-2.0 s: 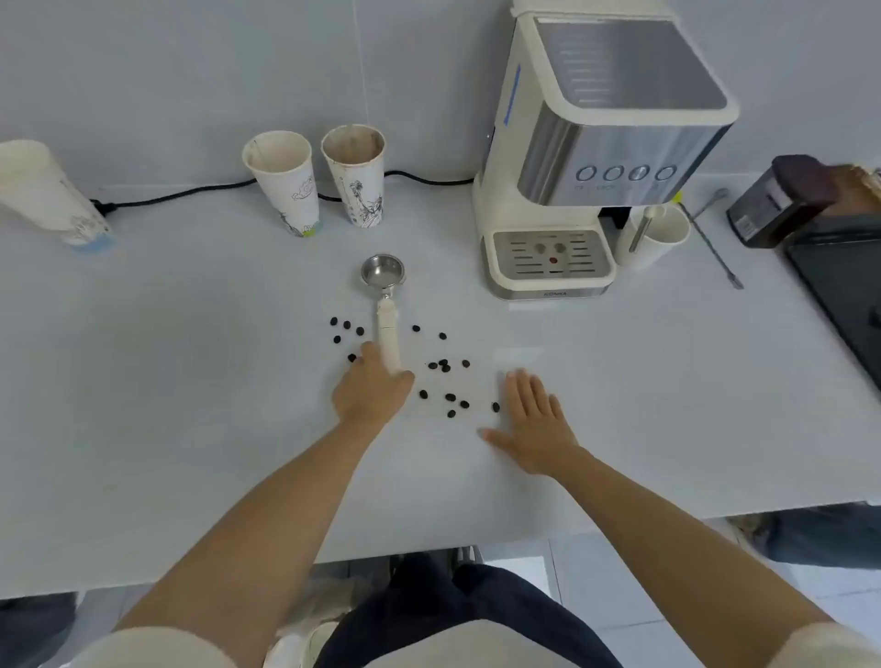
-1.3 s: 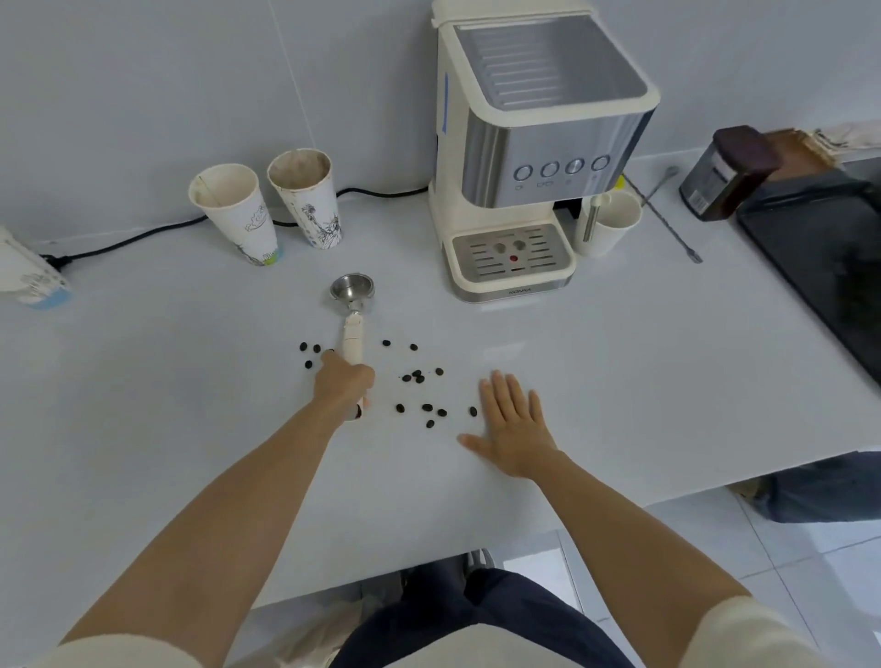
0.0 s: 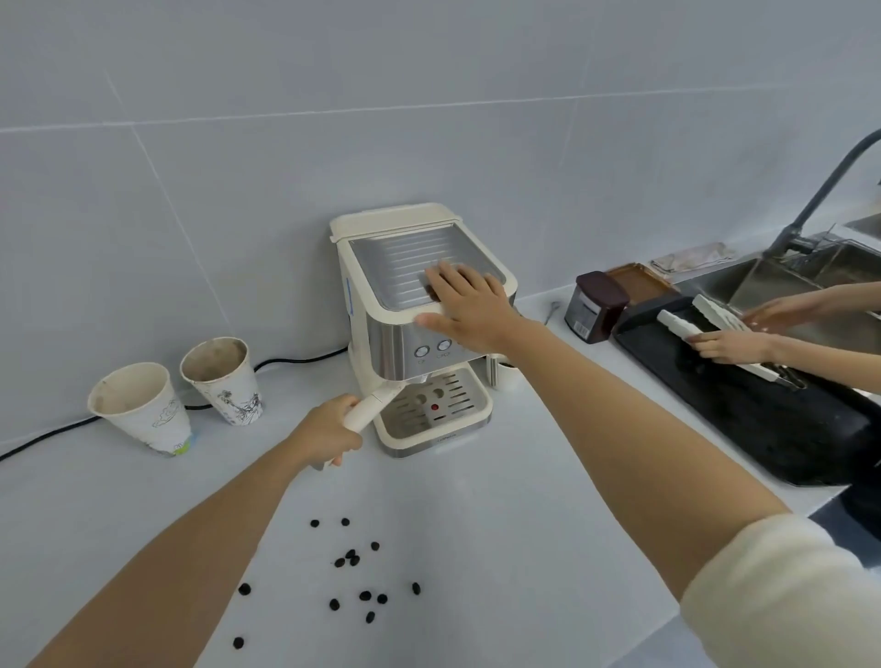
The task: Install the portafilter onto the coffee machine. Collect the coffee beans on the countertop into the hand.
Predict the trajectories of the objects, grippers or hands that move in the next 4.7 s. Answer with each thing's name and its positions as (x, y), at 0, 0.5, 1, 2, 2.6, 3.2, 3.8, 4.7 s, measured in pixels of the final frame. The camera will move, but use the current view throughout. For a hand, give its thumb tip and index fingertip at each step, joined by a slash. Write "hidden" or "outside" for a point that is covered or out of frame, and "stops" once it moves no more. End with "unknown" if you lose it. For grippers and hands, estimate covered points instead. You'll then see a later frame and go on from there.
cream-handled portafilter: (380, 398) (386, 389) (374, 388) (392, 396) (432, 395) (443, 395) (448, 411) (448, 411)
left hand: (353, 444)/(364, 414) (370, 419)/(383, 390) (361, 417)/(375, 388) (387, 426)/(389, 405) (452, 429)/(444, 416) (470, 420)/(464, 412) (388, 427)/(361, 386) outside/(158, 598)
right hand: (417, 314)/(425, 268) (425, 330)/(420, 273) (426, 331)/(420, 271) (425, 330)/(420, 272) (423, 331)/(419, 272) (423, 330)/(420, 273) (390, 339)/(411, 286) (291, 549)/(307, 472)

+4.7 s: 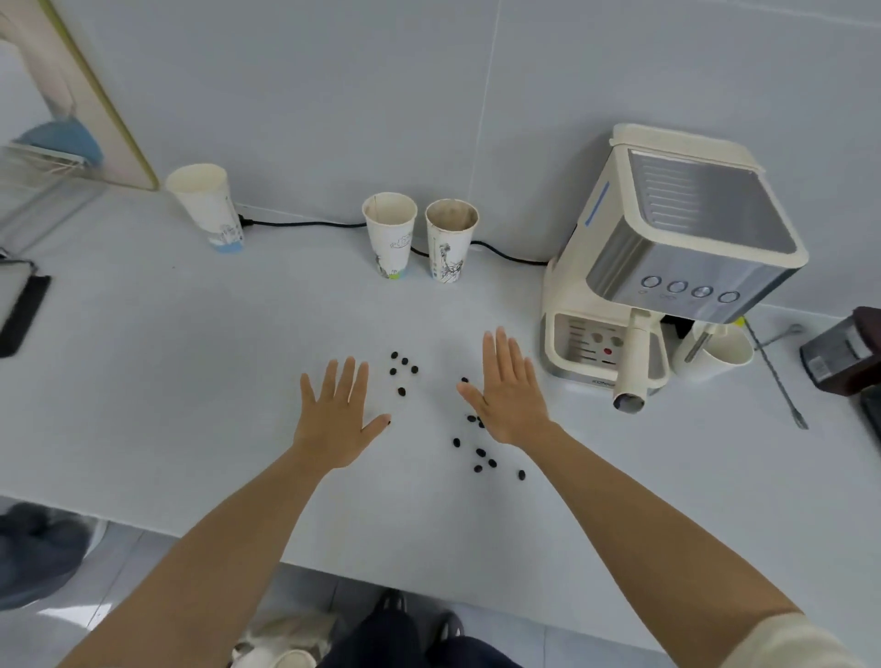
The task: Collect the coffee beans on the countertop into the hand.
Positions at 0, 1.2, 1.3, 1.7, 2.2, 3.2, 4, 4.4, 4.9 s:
dark coffee beans: (452, 417) (443, 406) (442, 398) (426, 386) (437, 396) (433, 401) (434, 408) (432, 402) (424, 401)
left hand: (386, 413)/(359, 358) (397, 406)/(371, 365) (399, 394)/(374, 354) (418, 370)/(397, 354) (440, 424)/(423, 387) (447, 423)/(429, 370) (372, 404)/(405, 416) (379, 404)/(413, 421) (373, 401)/(407, 411)
right hand: (458, 379)/(490, 334) (457, 412)/(501, 391) (461, 404)/(495, 381) (438, 379)/(459, 356) (430, 387)/(446, 364) (416, 399)/(434, 366) (424, 408)/(430, 400) (431, 379)/(433, 393) (411, 399)/(412, 373)

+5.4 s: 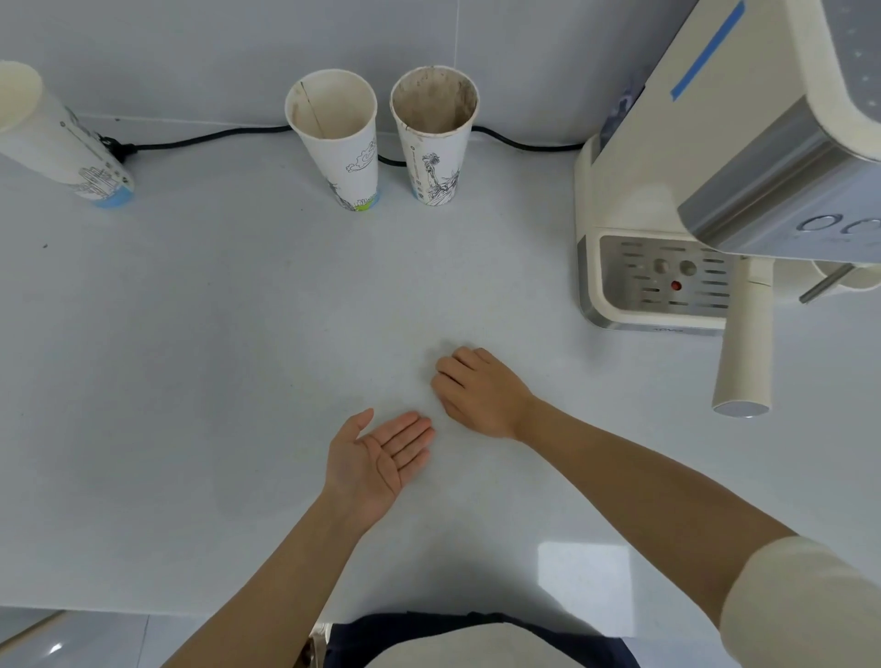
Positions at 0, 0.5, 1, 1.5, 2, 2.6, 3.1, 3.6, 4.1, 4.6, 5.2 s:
dark coffee beans: hidden hidden hidden (473, 456) (469, 529) (441, 567) (418, 597) (430, 594) (431, 582) (483, 567) (459, 546)
left hand: (379, 412)/(424, 419) (389, 411)/(434, 422) (411, 411)/(456, 427) (447, 432)/(488, 429) (471, 465)/(482, 508) (433, 524)/(473, 530) (413, 551)/(448, 556) (425, 551)/(461, 556) (422, 537)/(461, 546) (480, 510)/(512, 518) (460, 509)/(481, 517)
right hand: (442, 386)/(446, 384) (447, 378)/(466, 399) (457, 360)/(482, 397) (416, 427)/(448, 454) (421, 484)/(452, 517) (485, 410)/(498, 375) (497, 394)/(499, 400) (480, 395)/(511, 421) (478, 399)/(519, 430) (445, 505)/(492, 515) (444, 504)/(464, 525)

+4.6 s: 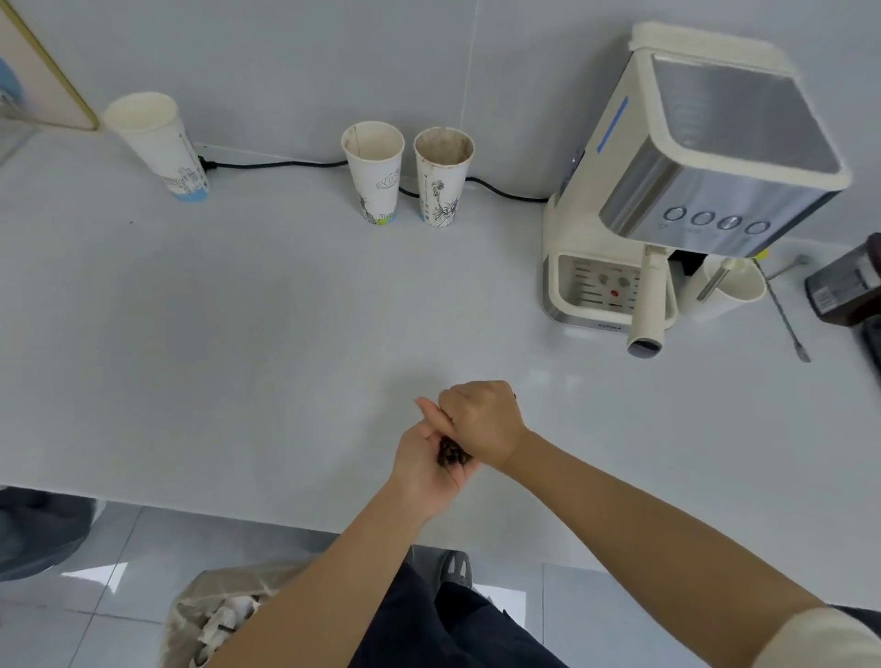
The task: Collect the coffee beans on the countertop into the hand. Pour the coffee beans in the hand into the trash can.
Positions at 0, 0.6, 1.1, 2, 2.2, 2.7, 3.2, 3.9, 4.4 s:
dark coffee beans: (452, 450) (434, 442) (420, 435) (398, 433) (401, 425) (370, 401) (267, 427) outside outside
left hand: (453, 419)/(477, 414) (437, 418)/(454, 410) (421, 406)/(452, 404) (394, 407)/(425, 400) (396, 397)/(425, 390) (362, 373)/(383, 364) (240, 401)/(262, 364) outside outside/(260, 667)
right hand: (428, 378)/(462, 416) (427, 388)/(439, 421) (492, 377)/(489, 370) (476, 397)/(474, 403) (417, 389)/(417, 387) (365, 366)/(361, 370) (277, 373)/(262, 353) (199, 661)/outside (269, 662)/outside

